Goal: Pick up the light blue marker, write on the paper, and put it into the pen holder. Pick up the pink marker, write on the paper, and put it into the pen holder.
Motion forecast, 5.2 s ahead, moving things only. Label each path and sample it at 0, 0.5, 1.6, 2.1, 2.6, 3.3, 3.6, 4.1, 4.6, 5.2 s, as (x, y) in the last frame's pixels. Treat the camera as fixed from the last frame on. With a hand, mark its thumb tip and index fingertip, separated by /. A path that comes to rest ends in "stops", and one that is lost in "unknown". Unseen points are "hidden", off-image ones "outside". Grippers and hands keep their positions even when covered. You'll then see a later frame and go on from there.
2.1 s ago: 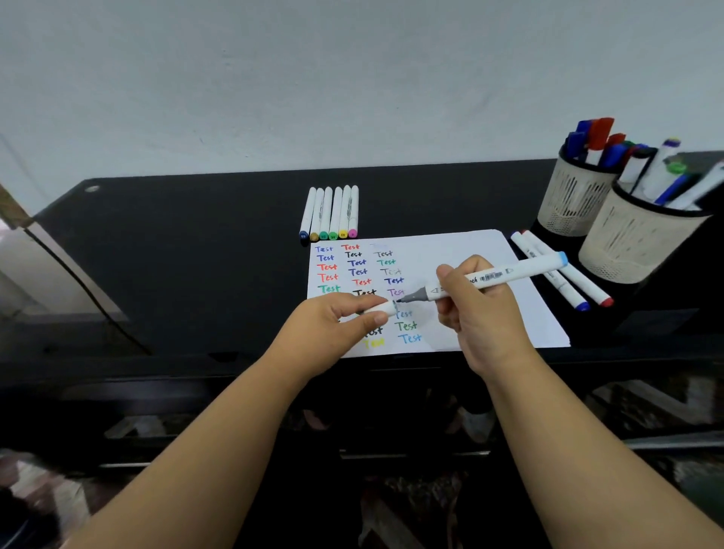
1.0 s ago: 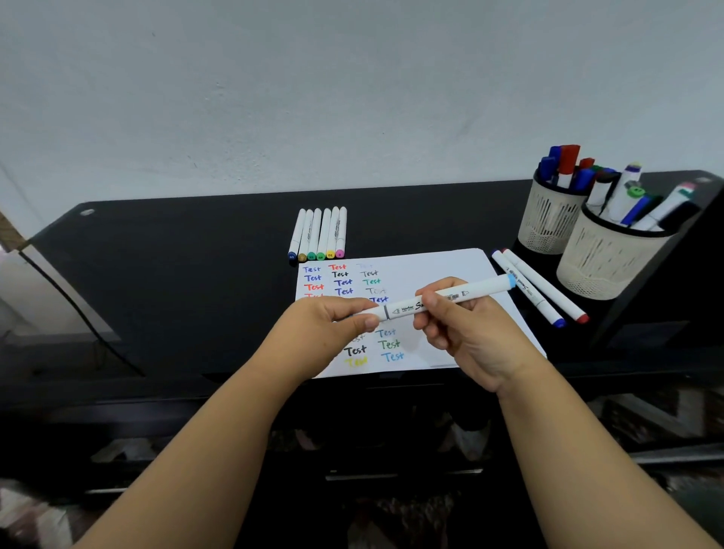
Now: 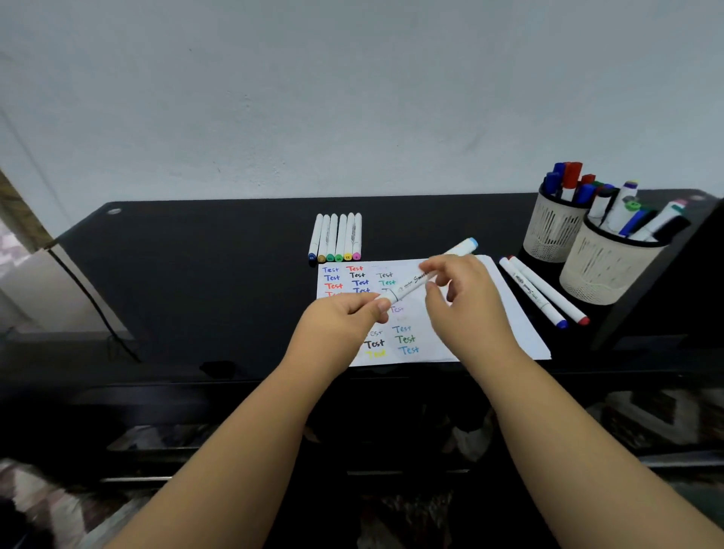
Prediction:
light blue marker: (425, 275) (500, 247) (611, 201) (607, 203) (603, 205) stops
pink marker: (358, 235) (358, 235) (358, 235) (358, 235) (358, 235) (358, 235) (358, 235) (360, 237) (384, 225) (440, 268)
left hand: (384, 294)/(391, 315) (424, 268)/(420, 265) (477, 297)/(461, 268) (477, 297)/(462, 268) (475, 299)/(459, 271) (409, 297)/(397, 272) (373, 295)/(364, 270) (370, 294)/(362, 267) (371, 296)/(363, 271) (381, 276)/(382, 275)
right hand: (427, 280)/(415, 263) (500, 251)/(498, 241) (602, 205)/(617, 204) (606, 205)/(611, 184) (604, 202)/(605, 195) (474, 227)/(478, 230) (406, 236)/(404, 236) (379, 246)/(351, 238) (391, 230)/(384, 222) (460, 250)/(452, 254)

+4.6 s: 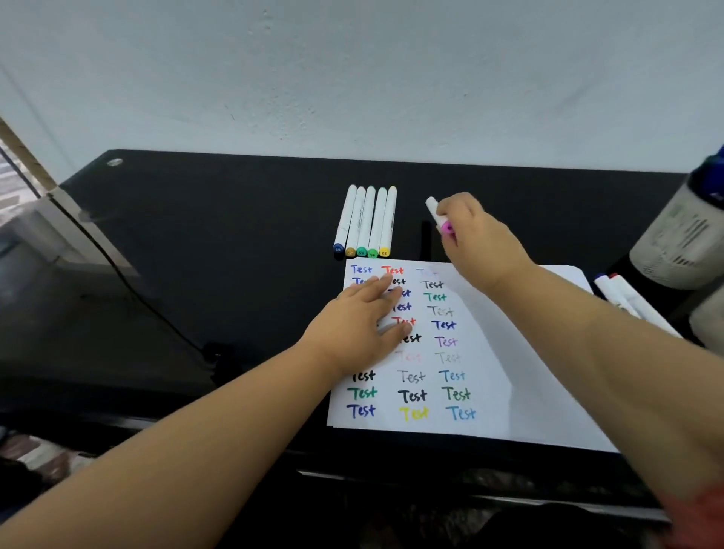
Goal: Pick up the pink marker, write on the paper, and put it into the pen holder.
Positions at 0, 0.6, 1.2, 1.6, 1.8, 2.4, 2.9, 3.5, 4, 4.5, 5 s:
pink marker: (439, 215) (521, 301) (503, 313) (500, 314) (521, 298) (448, 334) (491, 311) (567, 289) (552, 241) (523, 246) (521, 248)
pink marker's cap: hidden hidden hidden hidden hidden (388, 306) (423, 336) (391, 328) (412, 283) stops
left hand: (412, 318)/(404, 277) (433, 307)/(433, 295) (454, 338)/(461, 354) (450, 337)/(464, 354) (436, 328)/(435, 314) (405, 302)/(407, 310) (433, 335)/(436, 337) (399, 323)/(402, 327) (425, 281)/(420, 264) stops
right hand: (448, 224)/(440, 211) (563, 283)/(550, 290) (475, 291)/(476, 321) (475, 292)/(472, 317) (512, 273)/(491, 299) (452, 340)/(451, 343) (455, 293)/(460, 320) (534, 265)/(527, 286) (497, 230)/(510, 242) (478, 240)/(494, 256) (479, 247)/(496, 260)

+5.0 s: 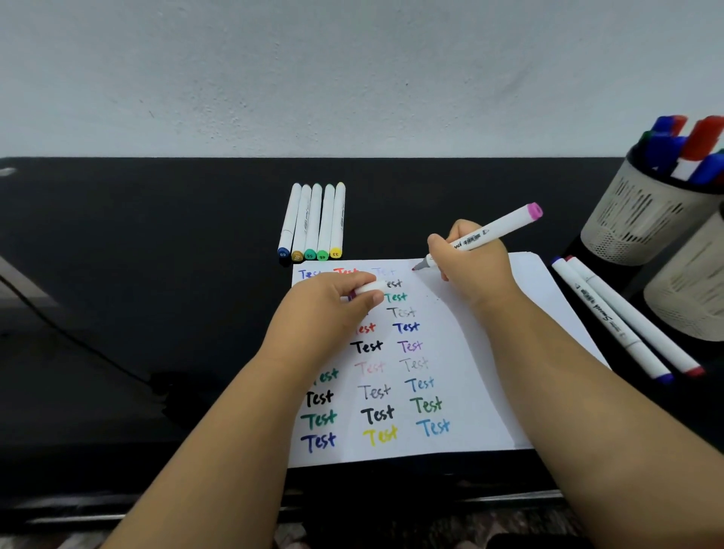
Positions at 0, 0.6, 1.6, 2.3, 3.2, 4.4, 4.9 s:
pink marker: (478, 237) (488, 234) (502, 227) (460, 228) (471, 268) (587, 310) (586, 295)
pink marker's cap: (370, 289) (373, 288) (377, 280) (387, 267) (397, 289) hidden hidden
left hand: (380, 286)/(376, 267) (384, 288)/(378, 267) (389, 279)/(389, 266) (405, 271)/(416, 256) (403, 284)/(424, 279) (403, 333)/(376, 286) (400, 332)/(376, 286)
right hand: (436, 239)/(454, 251) (447, 241)/(465, 250) (449, 219)/(475, 239) (403, 251)/(427, 240) (455, 254)/(453, 257) (600, 333)/(596, 302) (606, 322)/(590, 295)

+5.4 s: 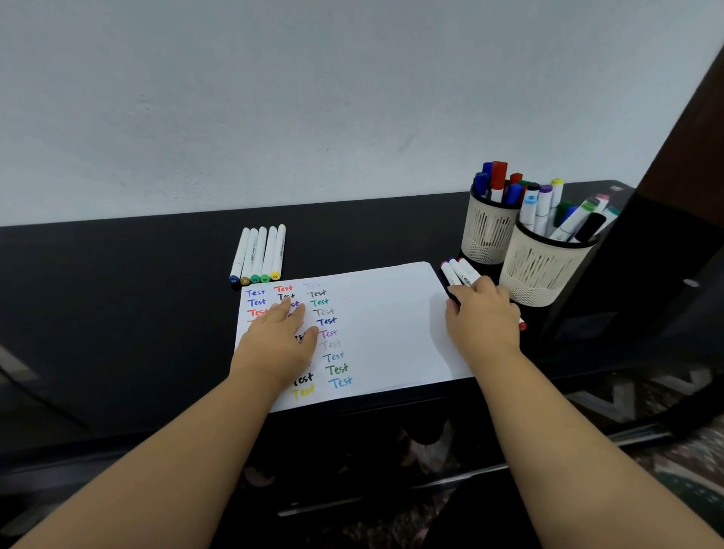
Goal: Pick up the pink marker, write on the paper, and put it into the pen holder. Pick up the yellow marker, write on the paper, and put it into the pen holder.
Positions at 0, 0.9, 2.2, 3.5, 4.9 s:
pink marker: (454, 280) hidden (462, 298) stops
yellow marker: (278, 251) (278, 251) (360, 295) (368, 292) (382, 239)
yellow marker's cap: hidden hidden (307, 321) (313, 320) (295, 295)
left hand: (315, 321)/(300, 295) (306, 315)/(287, 288) (320, 313)/(318, 298) (324, 316)/(325, 329) (304, 290)/(300, 275)
right hand: (455, 297)/(454, 286) (310, 264)/(277, 246) (381, 273)/(377, 275) (336, 284)/(331, 303) (343, 242)/(348, 250)

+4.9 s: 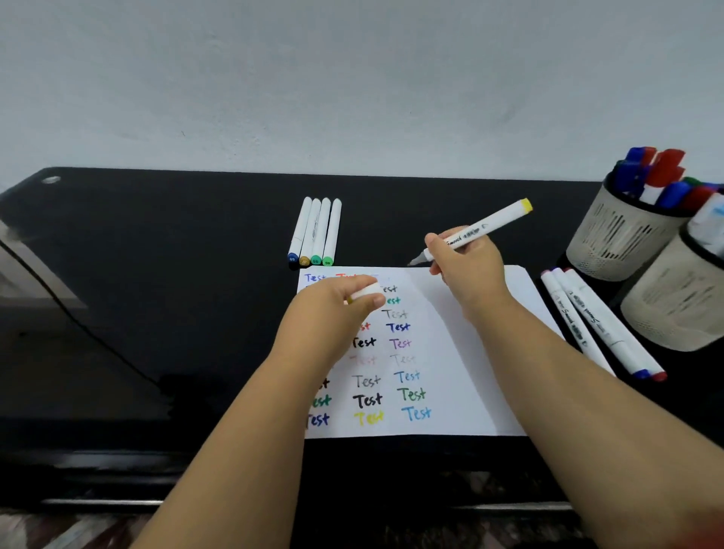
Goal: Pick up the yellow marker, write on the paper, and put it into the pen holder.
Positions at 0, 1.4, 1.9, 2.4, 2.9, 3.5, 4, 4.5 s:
yellow marker: (473, 232) (470, 239) (473, 238) (477, 238) (491, 234) (521, 298) (473, 300) (463, 291)
yellow marker's cap: (368, 292) (366, 294) (366, 294) (365, 294) (361, 297) (399, 317) (385, 307) (392, 311)
left hand: (382, 288)/(376, 268) (381, 294)/(376, 273) (381, 294)/(377, 273) (380, 294)/(376, 273) (379, 299)/(370, 278) (417, 328)/(416, 302) (409, 313)/(406, 295) (403, 314)/(407, 316)
right hand: (429, 232)/(433, 242) (429, 244)/(436, 256) (436, 245)/(441, 255) (440, 243)/(444, 252) (453, 239)/(458, 248) (464, 296)/(476, 304) (434, 294)/(422, 297) (432, 293)/(441, 298)

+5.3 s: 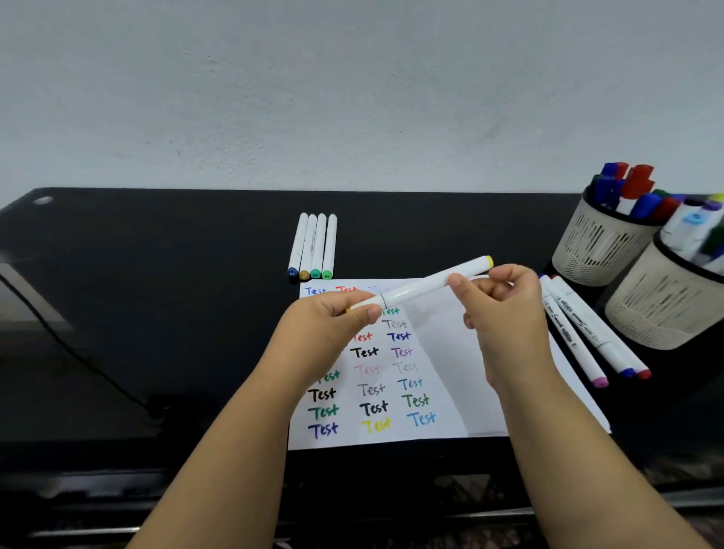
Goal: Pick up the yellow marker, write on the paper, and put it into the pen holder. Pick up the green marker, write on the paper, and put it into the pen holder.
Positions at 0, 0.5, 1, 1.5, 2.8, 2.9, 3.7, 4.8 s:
yellow marker: (427, 284) (431, 301) (709, 270) outside hidden hidden hidden hidden
green marker: (329, 246) (329, 246) (329, 246) (329, 246) (329, 246) (329, 246) (329, 246) (397, 252)
yellow marker's cap: (369, 303) (379, 315) hidden hidden hidden hidden hidden hidden
left hand: (380, 302)/(387, 305) (385, 320)/(385, 296) (474, 339)/(455, 300) (487, 337)/(464, 299) (485, 339)/(462, 301) (484, 339)/(461, 300) (346, 338)/(333, 300) (346, 339)/(332, 302)
right hand: (454, 272)/(486, 269) (431, 310)/(419, 300) (692, 266)/(683, 241) outside (714, 230)/(718, 212) (713, 234)/(713, 211) (386, 268)/(380, 260) (400, 254)/(398, 246)

